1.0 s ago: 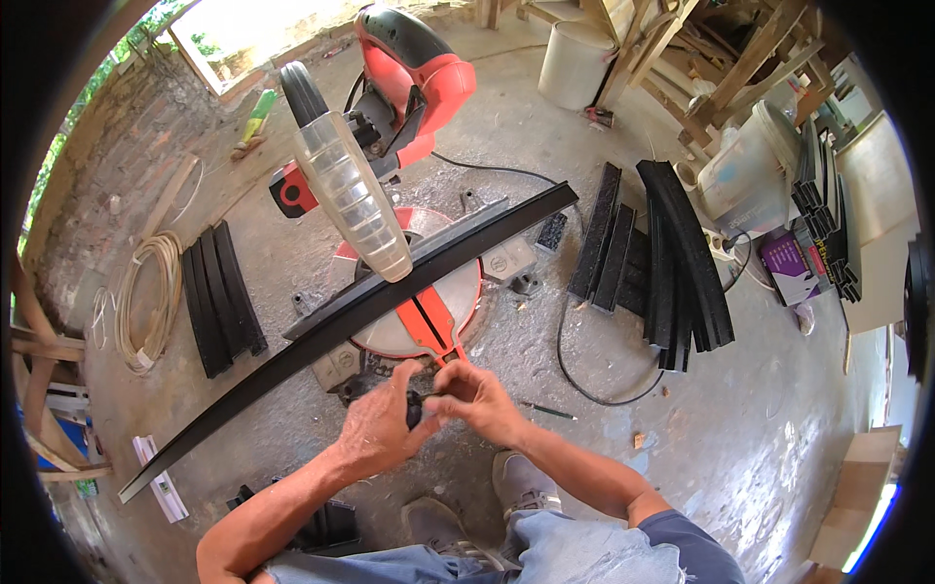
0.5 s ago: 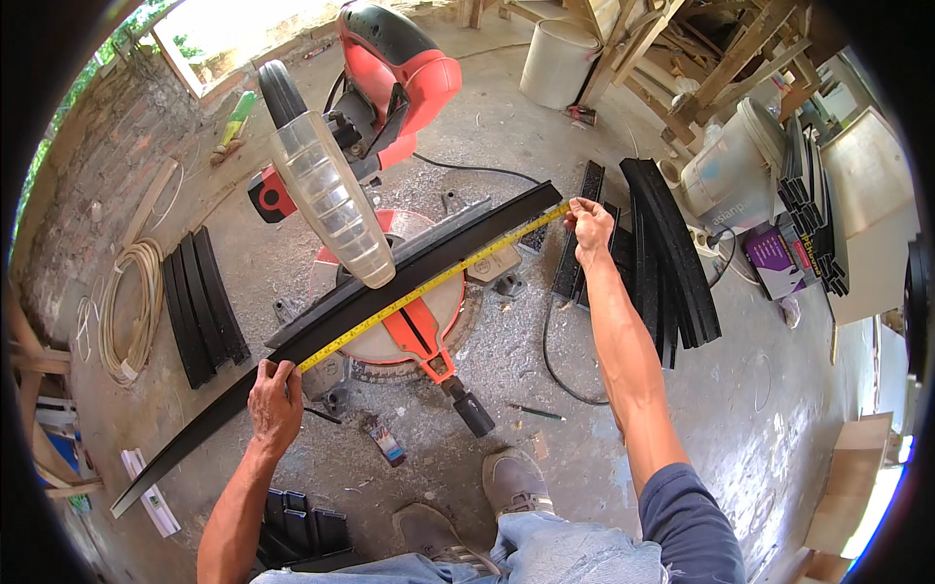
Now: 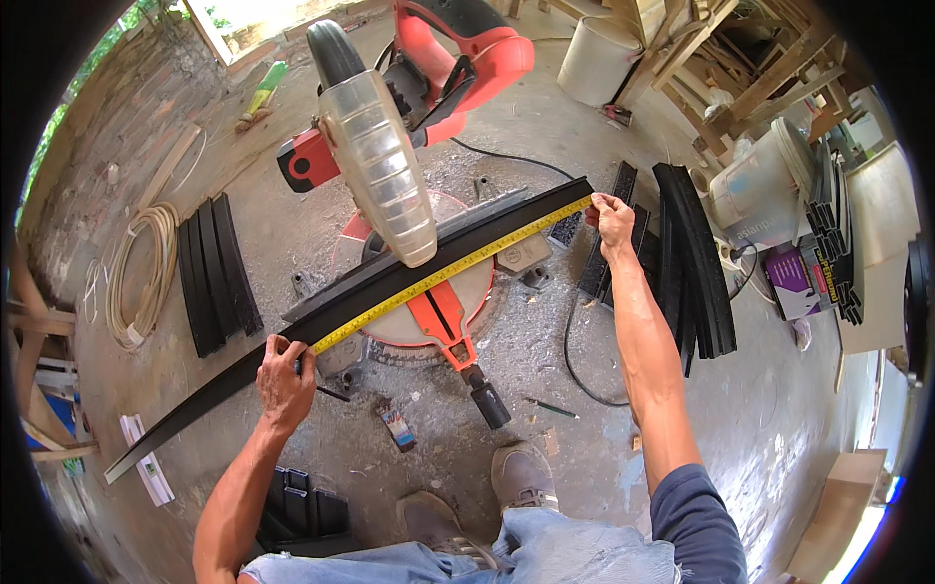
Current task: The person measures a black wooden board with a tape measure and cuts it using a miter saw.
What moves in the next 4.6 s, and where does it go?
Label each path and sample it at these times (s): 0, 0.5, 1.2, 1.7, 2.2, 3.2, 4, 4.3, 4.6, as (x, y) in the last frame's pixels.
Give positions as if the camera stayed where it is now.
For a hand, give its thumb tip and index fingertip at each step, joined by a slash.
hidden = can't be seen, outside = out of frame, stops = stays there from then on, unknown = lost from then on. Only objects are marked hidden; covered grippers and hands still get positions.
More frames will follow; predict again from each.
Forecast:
dark green pencil: (552, 407) (552, 407) (523, 282) (432, 266) stops
right hand: (593, 192)/(591, 194) (552, 402)/(559, 382) (493, 290)/(503, 295) (412, 268)/(402, 256) (418, 281)/(414, 277) (417, 283)/(414, 280) unknown

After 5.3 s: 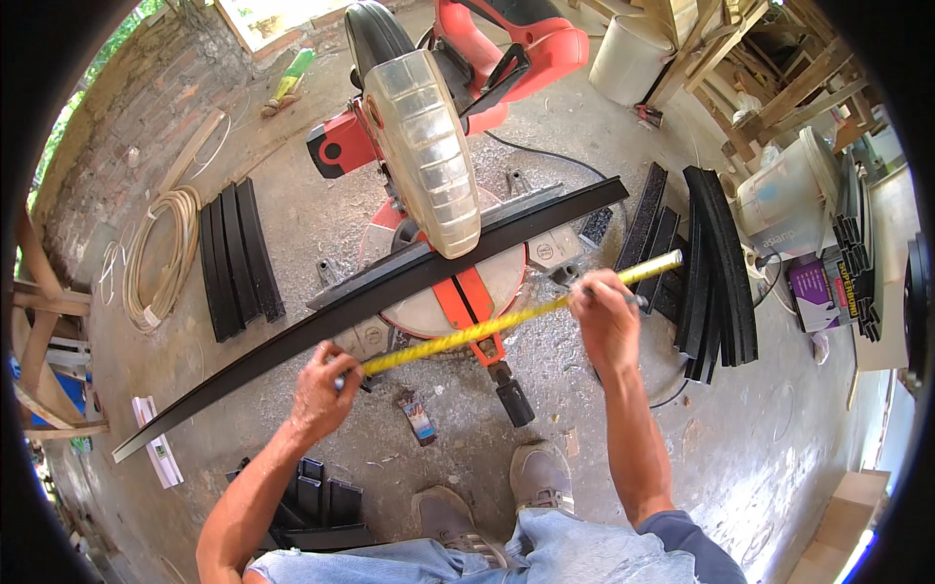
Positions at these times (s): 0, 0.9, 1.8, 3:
black tape measure with yellow blade: (345, 378) (434, 446) (427, 448) (427, 448)
dark green pencil: (617, 296) (560, 411) stops
left hand: (359, 373)/(358, 369) (435, 453)/(429, 421) (209, 383)/(208, 376) (214, 382)/(213, 375)
right hand: (597, 288)/(586, 288) (575, 311)/(579, 321) (579, 202)/(576, 206) (586, 196)/(578, 201)

